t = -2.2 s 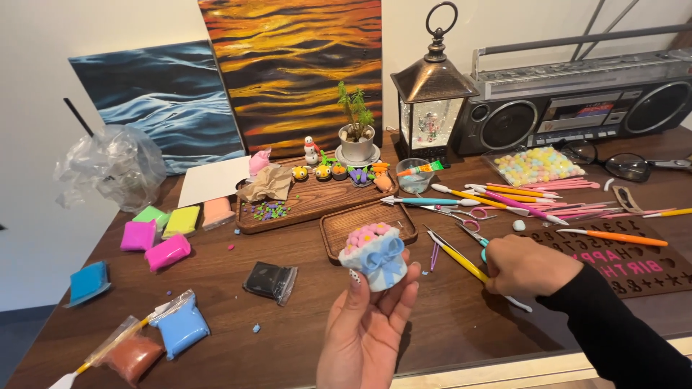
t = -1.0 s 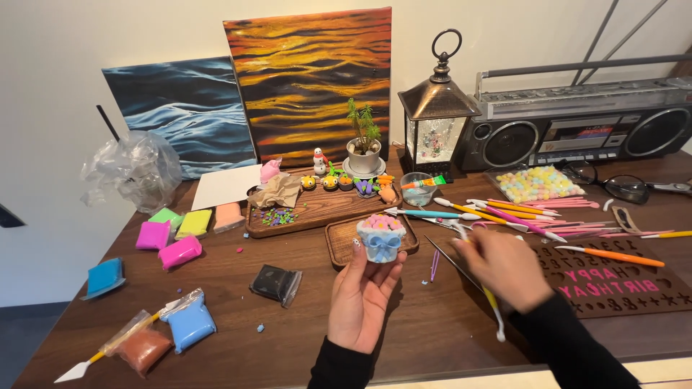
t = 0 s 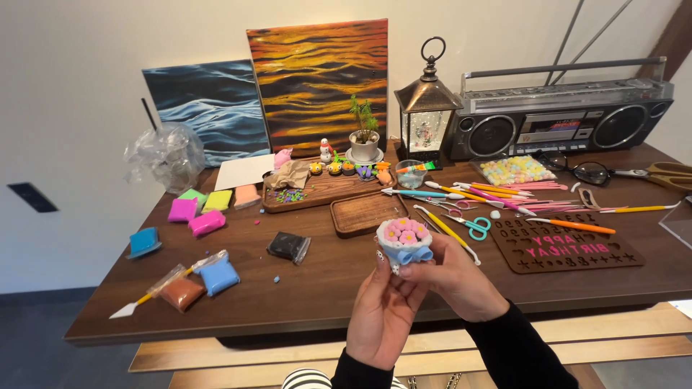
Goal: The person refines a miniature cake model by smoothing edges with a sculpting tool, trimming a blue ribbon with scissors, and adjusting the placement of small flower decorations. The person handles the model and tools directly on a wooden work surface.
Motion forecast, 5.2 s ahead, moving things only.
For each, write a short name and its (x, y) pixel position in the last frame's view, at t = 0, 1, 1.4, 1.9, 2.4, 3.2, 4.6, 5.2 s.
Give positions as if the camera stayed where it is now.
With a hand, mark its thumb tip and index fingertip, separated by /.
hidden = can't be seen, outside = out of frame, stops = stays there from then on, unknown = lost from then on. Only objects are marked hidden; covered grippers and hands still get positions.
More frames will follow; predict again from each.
miniature clay cake with pink flowers and blue bow: (404, 242) (392, 278) (414, 247) (393, 263) (394, 267) (330, 169) stops
left hand: (381, 257)/(404, 245) (363, 277)/(393, 268) (347, 286)/(363, 272) (374, 296)/(333, 242) (366, 302)/(339, 251) (246, 240)/(236, 210) (325, 182)/(333, 156) (326, 179)/(333, 154)
right hand: (400, 273)/(390, 246) (402, 321)/(379, 232) (425, 270)/(398, 221) (397, 285)/(391, 236) (397, 297)/(380, 232) (338, 177)/(309, 149) (457, 247)/(455, 212) (431, 205)/(425, 182)

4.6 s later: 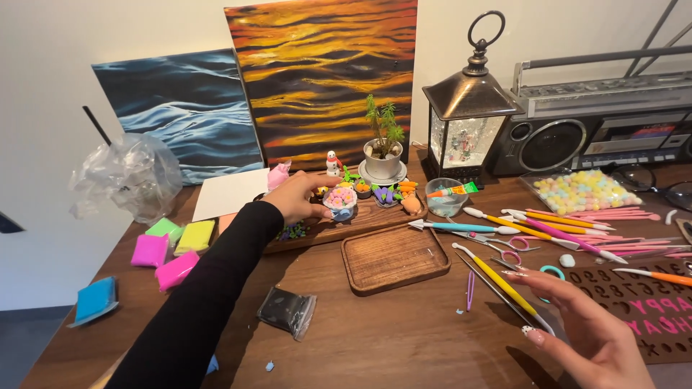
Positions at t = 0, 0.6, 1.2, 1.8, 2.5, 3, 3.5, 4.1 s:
miniature clay cake with pink flowers and blue bow: (339, 202) (340, 203) (341, 203) (340, 201) (404, 303) (386, 323) stops
left hand: (330, 217)/(341, 179) (332, 213)/(340, 177) (335, 206)/(341, 176) (336, 207)/(335, 179) (390, 310)/(386, 256) (388, 345)/(369, 289) (337, 349)/(317, 295) outside
right hand: (530, 335)/(525, 279) (496, 280)/(483, 241) (513, 278)/(503, 237) (547, 283)/(537, 246) (407, 346)/(394, 281) (584, 362)/(576, 332) (665, 343)/(655, 319) (613, 306)/(606, 286)

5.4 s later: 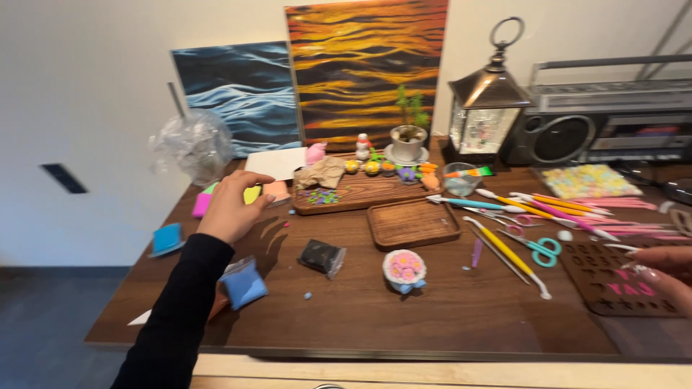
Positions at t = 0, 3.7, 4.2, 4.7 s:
clear bag of pastel pom-poms: (588, 180) (588, 180) (574, 181) (570, 181)
left hand: (269, 197)/(272, 183) (377, 338)/(375, 308) unknown
right hand: (641, 272)/(632, 258) outside/(675, 354) (569, 167)/(604, 162) (570, 171)/(582, 171)

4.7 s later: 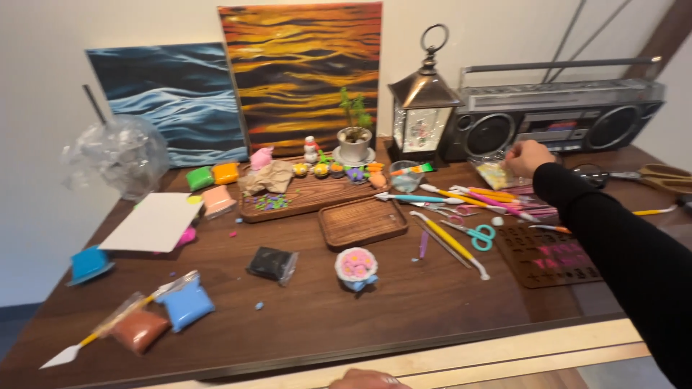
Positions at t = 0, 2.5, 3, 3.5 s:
clear bag of pastel pom-poms: (501, 173) (494, 287) (545, 154) (507, 175)
left hand: outside/(368, 367) (489, 305)/(473, 277) unknown
right hand: (500, 164)/(510, 163) (518, 284)/(518, 291) (560, 145)/(568, 154) (525, 162)/(543, 187)

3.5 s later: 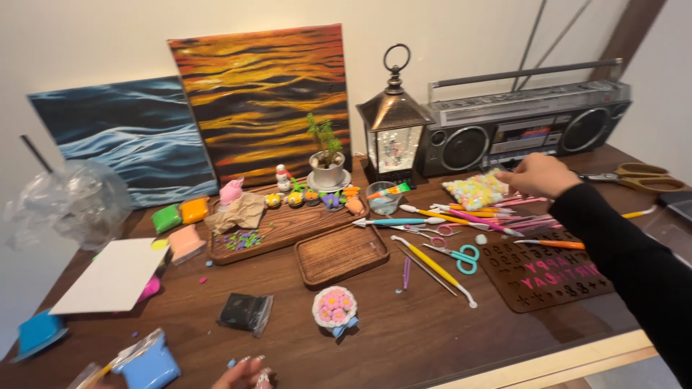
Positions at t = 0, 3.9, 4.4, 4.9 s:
right hand: (494, 174)/(514, 196) (422, 322)/(397, 295) (444, 259)/(425, 252) (447, 246)/(433, 244)

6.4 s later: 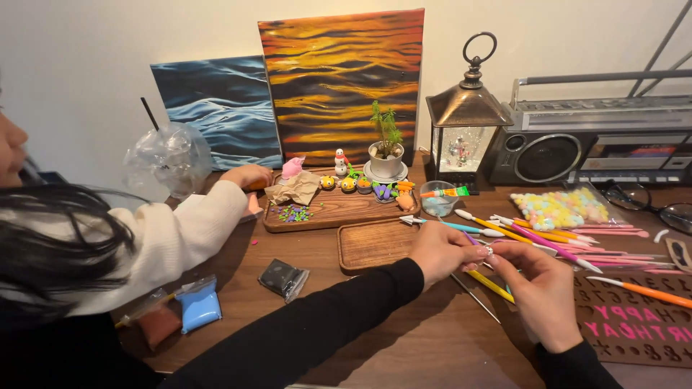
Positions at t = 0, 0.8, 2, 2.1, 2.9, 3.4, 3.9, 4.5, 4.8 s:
miniature clay cake with pink flowers and blue bow: (365, 301) (365, 301) (362, 303) (362, 302) (348, 300) (354, 302) (355, 302) (357, 304) (358, 310)
small purple tweezers: (476, 243) (511, 236) (446, 294) stops
left hand: (492, 250)/(479, 262) (433, 166)/(438, 163) (372, 333)/(343, 267) (373, 328)/(345, 267) (361, 327)/(337, 266) (362, 326)/(342, 270) (361, 328)/(342, 270) (367, 326)/(341, 271) (367, 330)/(343, 272)
right hand: (490, 258)/(490, 251) (522, 246)/(523, 242) (437, 329)/(432, 314) (415, 335)/(403, 312) (394, 330)/(376, 302) (409, 322)/(396, 302) (407, 323)/(393, 303) (395, 330)/(382, 304) (382, 337)/(376, 296)

